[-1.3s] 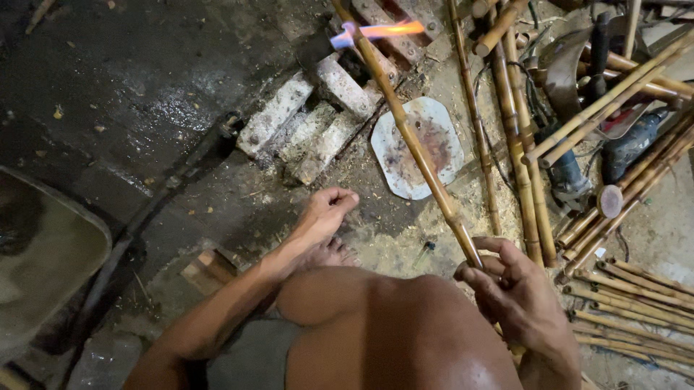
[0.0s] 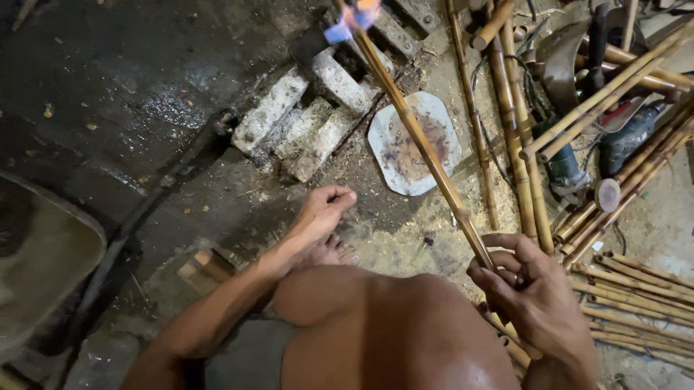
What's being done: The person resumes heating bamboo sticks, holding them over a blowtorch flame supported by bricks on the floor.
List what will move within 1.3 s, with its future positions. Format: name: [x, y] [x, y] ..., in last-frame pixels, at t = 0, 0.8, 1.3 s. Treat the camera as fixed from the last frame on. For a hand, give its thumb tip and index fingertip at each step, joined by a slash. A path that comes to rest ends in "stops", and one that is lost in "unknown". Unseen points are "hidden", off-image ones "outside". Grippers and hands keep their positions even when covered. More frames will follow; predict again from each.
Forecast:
scorched bamboo stick: [438, 173] [427, 168] [434, 202]
right hand: [472, 271]/[477, 249] [473, 264]/[461, 278] [461, 274]/[446, 252]

